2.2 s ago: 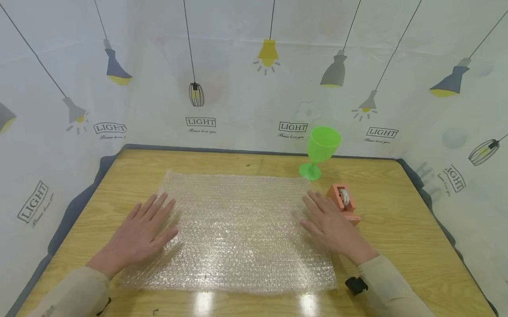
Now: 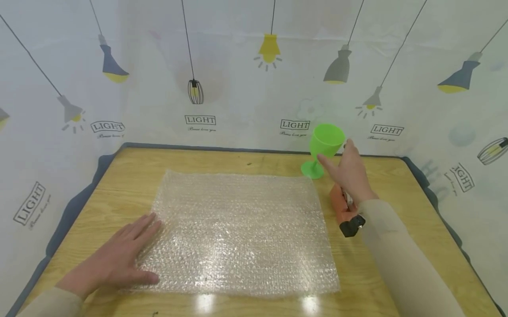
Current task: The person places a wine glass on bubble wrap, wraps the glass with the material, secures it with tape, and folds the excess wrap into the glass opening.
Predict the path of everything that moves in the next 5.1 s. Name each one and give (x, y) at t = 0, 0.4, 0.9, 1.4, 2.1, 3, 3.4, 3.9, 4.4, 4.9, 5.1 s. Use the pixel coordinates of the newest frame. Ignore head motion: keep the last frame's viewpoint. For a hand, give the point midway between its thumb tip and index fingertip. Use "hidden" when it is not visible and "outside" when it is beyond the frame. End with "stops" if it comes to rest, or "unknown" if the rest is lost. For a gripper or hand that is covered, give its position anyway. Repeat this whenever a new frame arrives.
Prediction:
green plastic wine glass: (322, 149) (323, 148) (323, 148) (323, 145) (323, 140) (330, 159) (328, 169) (325, 181) (313, 188) (299, 192) (294, 193)
right hand: (329, 146) (330, 142) (325, 142) (325, 139) (326, 134) (335, 146) (331, 155) (327, 167) (314, 174) (300, 178) (296, 180)

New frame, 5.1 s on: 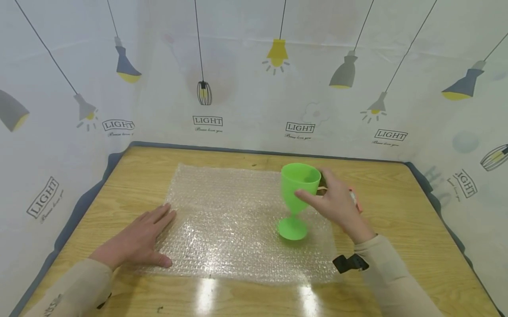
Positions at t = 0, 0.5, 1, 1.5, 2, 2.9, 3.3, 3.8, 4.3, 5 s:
green plastic wine glass: (298, 194) (288, 195) (276, 195) (258, 199) (239, 201) (212, 208) (198, 210) (190, 211) (185, 216) (183, 218)
right hand: (300, 181) (291, 183) (279, 184) (260, 187) (243, 188) (219, 191) (207, 191) (197, 193) (191, 198) (190, 199)

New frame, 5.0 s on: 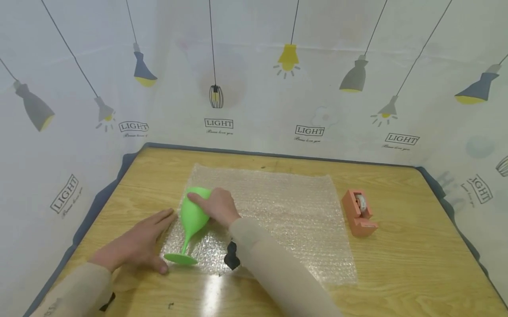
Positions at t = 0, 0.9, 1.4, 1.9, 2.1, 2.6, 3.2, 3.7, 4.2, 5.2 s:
green plastic wine glass: (194, 217) (194, 217) (199, 218) (203, 218) (204, 218) (209, 218) (216, 218) (221, 218) (225, 219) (232, 221)
left hand: (179, 236) (182, 204) (189, 204) (194, 206) (194, 207) (201, 207) (210, 207) (216, 209) (223, 211) (234, 211)
right hand: (201, 199) (201, 200) (208, 199) (214, 199) (217, 199) (224, 201) (233, 203) (237, 204) (239, 204) (242, 212)

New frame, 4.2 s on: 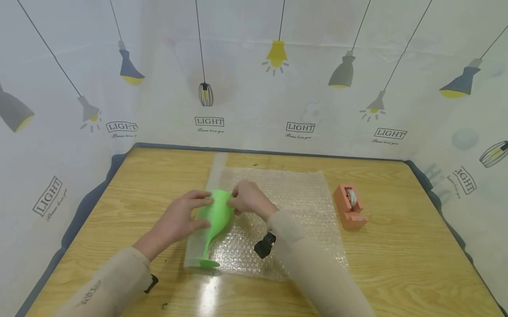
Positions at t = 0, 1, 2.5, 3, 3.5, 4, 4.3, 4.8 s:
green plastic wine glass: (217, 217) (224, 220) (232, 219) (232, 217) (231, 218) (235, 218) (237, 219) (240, 219)
left hand: (215, 209) (226, 209) (232, 203) (232, 201) (231, 200) (235, 201) (241, 202) (248, 203)
right hand: (231, 203) (234, 210) (246, 209) (247, 206) (245, 204) (248, 208) (253, 209) (257, 206)

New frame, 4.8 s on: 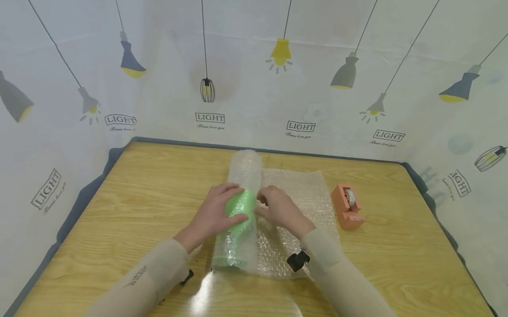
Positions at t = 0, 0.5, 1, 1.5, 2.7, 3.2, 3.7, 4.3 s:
green plastic wine glass: (239, 216) (242, 216) (247, 216) (250, 217) (257, 218) (259, 219) (261, 220) (266, 220)
clear bubble wrap sheet: (269, 221) (270, 222) (273, 220) (275, 220) (278, 221) (280, 221) (281, 221) (284, 221)
left hand: (247, 200) (254, 203) (247, 196) (241, 199) (254, 200) (258, 200) (262, 201) (269, 201)
right hand: (257, 204) (254, 206) (258, 207) (262, 206) (268, 207) (270, 208) (275, 207) (283, 204)

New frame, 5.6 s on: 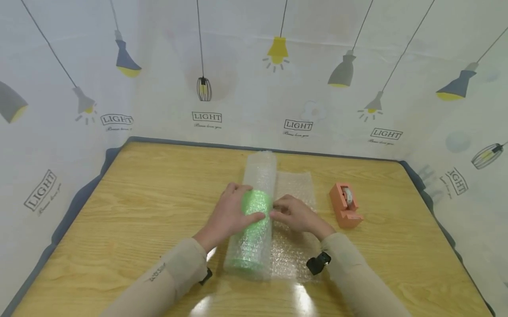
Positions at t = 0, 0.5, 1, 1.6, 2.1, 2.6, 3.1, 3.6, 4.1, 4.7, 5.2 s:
green plastic wine glass: (256, 218) (259, 219) (262, 220) (264, 220) (266, 221) (270, 221) (275, 222) (275, 221) (268, 220) stops
clear bubble wrap sheet: (270, 220) (271, 220) (272, 221) (274, 221) (275, 222) (278, 222) (281, 223) (281, 222) (272, 220) stops
left hand: (259, 199) (265, 201) (271, 202) (269, 196) (261, 196) (267, 197) (273, 199) (274, 198) (266, 198) (270, 197) (263, 192)
right hand: (270, 207) (273, 210) (277, 206) (277, 208) (282, 209) (290, 209) (293, 213) (292, 213) (282, 215) (285, 208) (286, 209)

